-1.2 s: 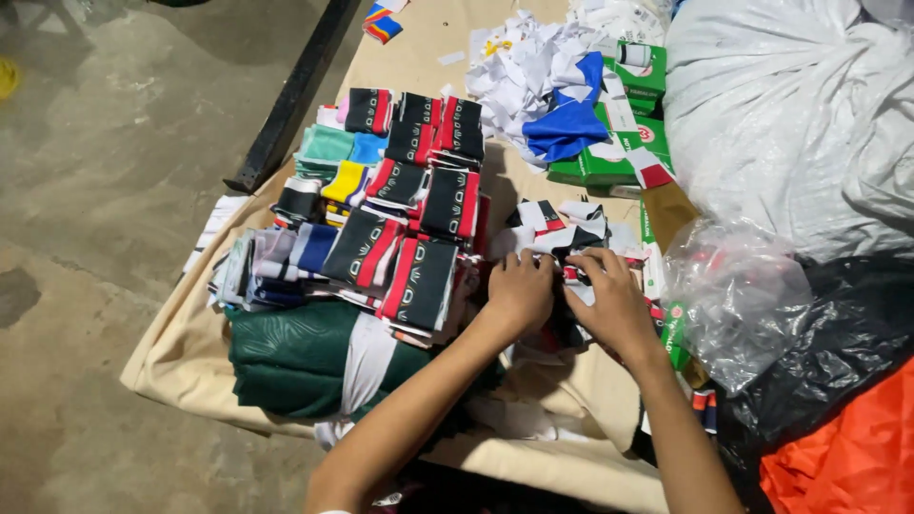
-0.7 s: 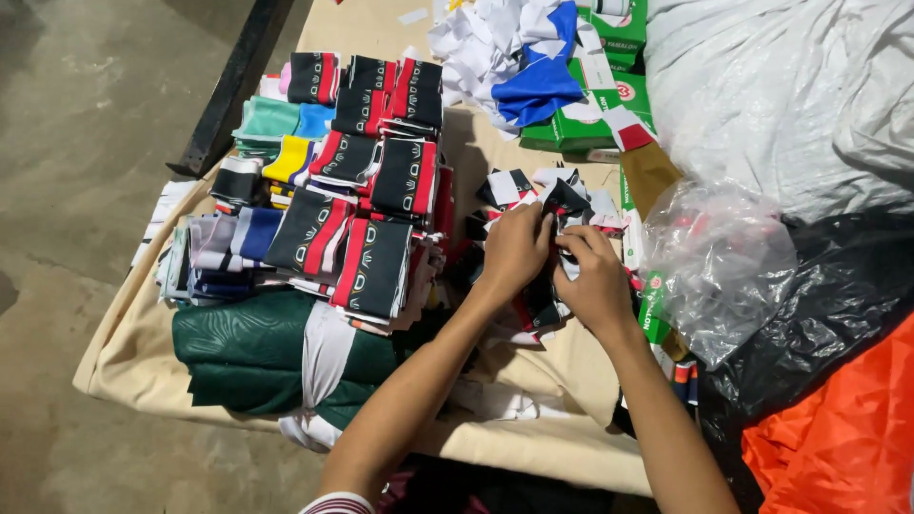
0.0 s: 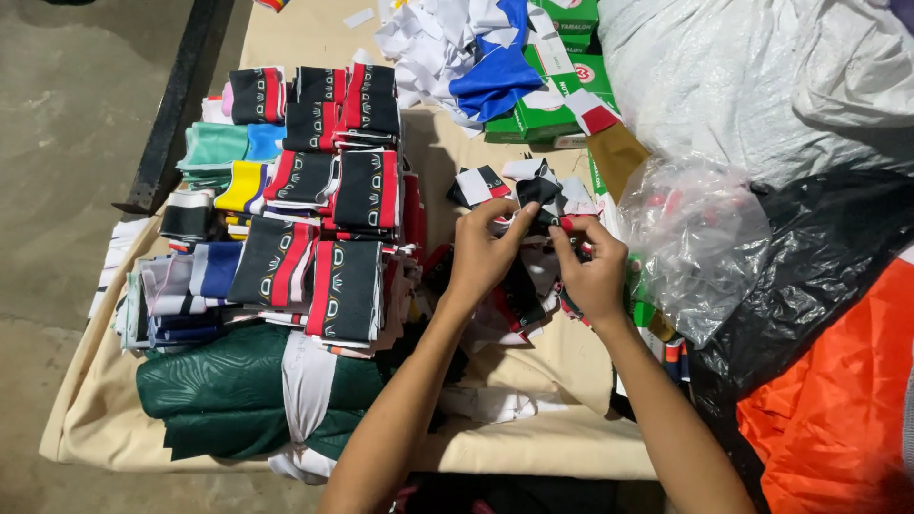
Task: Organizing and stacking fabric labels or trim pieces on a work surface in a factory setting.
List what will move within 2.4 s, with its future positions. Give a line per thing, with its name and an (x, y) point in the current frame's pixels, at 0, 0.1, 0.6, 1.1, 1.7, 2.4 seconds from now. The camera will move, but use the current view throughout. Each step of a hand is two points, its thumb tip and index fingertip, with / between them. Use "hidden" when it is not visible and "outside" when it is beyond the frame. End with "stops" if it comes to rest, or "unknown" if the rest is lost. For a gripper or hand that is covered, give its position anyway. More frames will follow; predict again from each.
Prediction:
black, red and white fabric trim piece: (544, 207) (549, 209) (522, 237) (562, 258) (560, 264) (552, 256)
left hand: (536, 209)/(525, 221) (527, 205)/(509, 217) (518, 198)/(528, 193) (564, 289)/(551, 304) (516, 206)/(558, 233) (539, 282)/(549, 287)
right hand: (555, 227)/(557, 229) (566, 222)/(561, 225) (532, 275)/(525, 249) (585, 221)/(572, 215) (590, 282)/(572, 273) (586, 214)/(583, 219)

